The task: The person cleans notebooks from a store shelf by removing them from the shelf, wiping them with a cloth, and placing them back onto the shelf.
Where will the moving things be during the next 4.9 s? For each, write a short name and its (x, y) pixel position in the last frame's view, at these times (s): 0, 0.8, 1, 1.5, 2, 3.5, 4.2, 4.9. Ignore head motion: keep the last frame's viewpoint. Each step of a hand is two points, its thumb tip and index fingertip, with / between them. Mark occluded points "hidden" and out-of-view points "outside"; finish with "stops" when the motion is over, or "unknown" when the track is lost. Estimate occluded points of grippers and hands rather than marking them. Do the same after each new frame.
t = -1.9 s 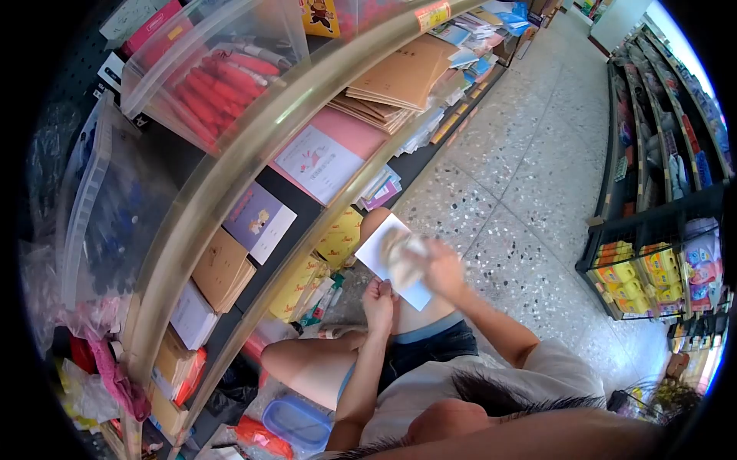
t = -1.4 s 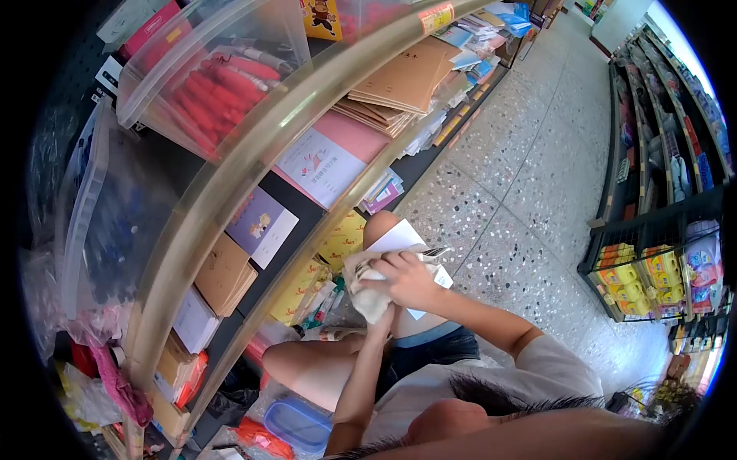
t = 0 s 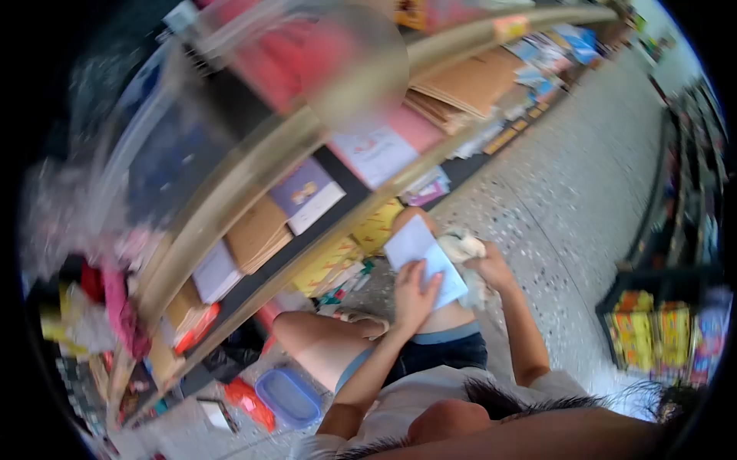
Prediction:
cream cleaning cloth: (463, 255) (359, 293) (362, 290) (353, 294) (358, 293) (362, 294) (431, 242) (444, 244)
white notebook with pink drawing: (425, 261) (222, 288) (224, 281) (222, 286) (216, 279) (216, 269) stops
left hand: (437, 277)/(423, 263) (206, 305)/(206, 297) (203, 297)/(198, 292) (230, 325)/(212, 320) (212, 308)/(204, 304) (205, 303)/(203, 295) (325, 201)/(321, 193) (368, 158)/(347, 153)
right hand: (465, 266)/(459, 251) (368, 291)/(350, 266) (367, 293)/(355, 268) (356, 296)/(345, 272) (362, 296)/(351, 271) (370, 293)/(354, 269) (434, 247)/(431, 228) (452, 250)/(435, 234)

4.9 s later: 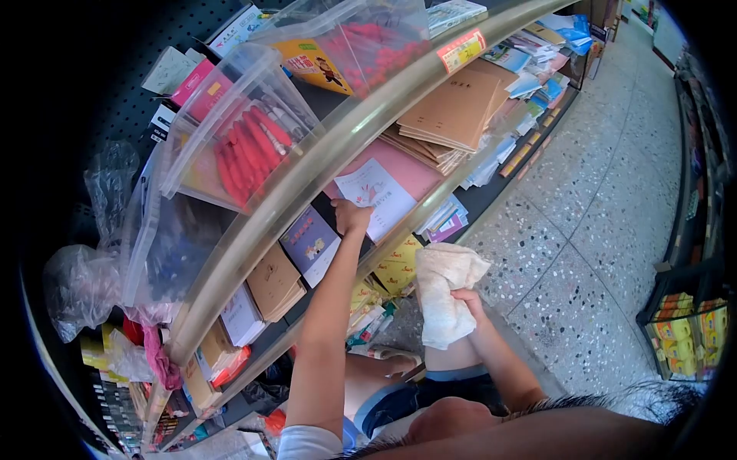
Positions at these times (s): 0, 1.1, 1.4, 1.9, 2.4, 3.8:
cream cleaning cloth: (446, 290) (429, 286) (501, 246) (428, 340) (512, 307) (407, 310)
white notebook with pink drawing: (375, 197) (444, 328) (433, 315) (434, 307) (425, 298) (423, 300)
left hand: (367, 210)/(348, 208) (428, 323)/(427, 313) (416, 323)/(416, 315) (404, 307)/(420, 304) (409, 307)/(414, 301) (406, 314)/(412, 307)
right hand: (452, 295)/(437, 280) (439, 294)/(425, 275) (505, 264)/(502, 245) (436, 351)/(420, 344) (520, 324)/(511, 303) (426, 313)/(411, 303)

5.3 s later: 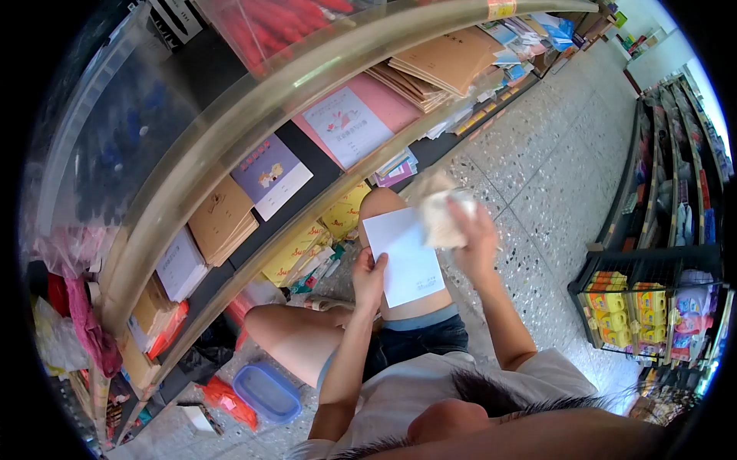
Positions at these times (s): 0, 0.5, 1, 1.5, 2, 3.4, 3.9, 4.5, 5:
cream cleaning cloth: (442, 214) (452, 199) (414, 258) (410, 248) (440, 218) (277, 280) (261, 293) (297, 281) (313, 276)
white notebook with pink drawing: (404, 255) (400, 254) (391, 239) (389, 244) (369, 260) (229, 290) (195, 285) (181, 276) (182, 272)
left hand: (385, 256)/(382, 248) (382, 253)/(381, 244) (381, 259)/(385, 252) (378, 252)/(383, 248) (349, 268)/(354, 261) (235, 348)/(233, 338) (202, 332)/(200, 324) (177, 312)/(176, 309) (174, 305)/(170, 301)
right hand: (454, 234)/(448, 201) (453, 206)/(446, 187) (432, 274)/(418, 254) (432, 263)/(415, 245) (447, 219)/(441, 196) (268, 286)/(263, 271) (259, 292)/(256, 271) (300, 284)/(296, 262) (317, 277)/(313, 257)

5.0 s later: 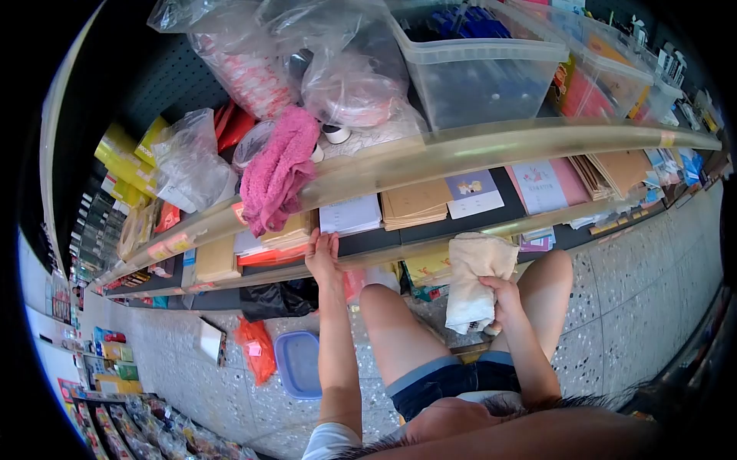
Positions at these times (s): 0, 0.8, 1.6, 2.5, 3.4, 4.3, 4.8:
cream cleaning cloth: (476, 279) (481, 281) (544, 288) (548, 299) (556, 264) (579, 361) (549, 318)
white notebook with pink drawing: (538, 185) (538, 185) (538, 185) (549, 173) (543, 305) (546, 287) (548, 279)
left hand: (324, 234)/(319, 229) (324, 229)/(320, 224) (532, 196)/(522, 191) (538, 165)/(530, 160) (534, 298)/(531, 293) (534, 281)/(536, 282) (535, 284)/(537, 284)
right hand: (482, 281)/(482, 265) (485, 282)/(485, 268) (551, 290)/(550, 274) (558, 303)/(550, 288) (558, 282)/(558, 266) (586, 359)/(579, 349) (551, 334)/(549, 316)

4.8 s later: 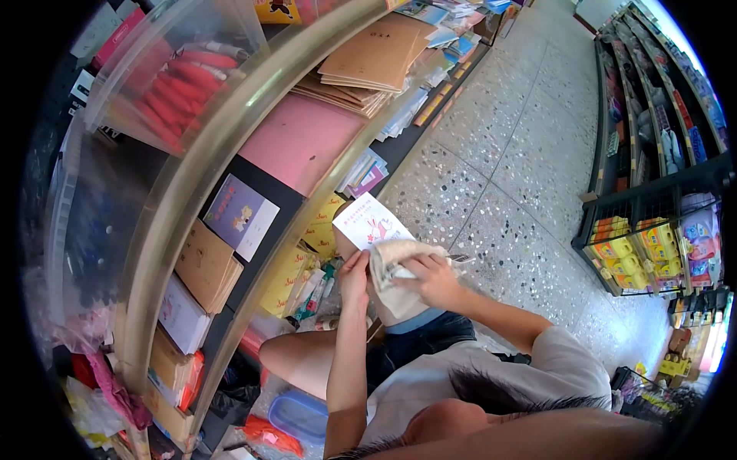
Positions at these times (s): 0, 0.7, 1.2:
cream cleaning cloth: (398, 276) (391, 243) (426, 231)
white notebook with pink drawing: (375, 233) (368, 242) (339, 258)
left hand: (365, 251)/(368, 247) (361, 263)/(365, 260) (338, 272)/(336, 273)
right hand: (416, 286)/(396, 277) (401, 252)/(394, 245) (443, 231)/(433, 202)

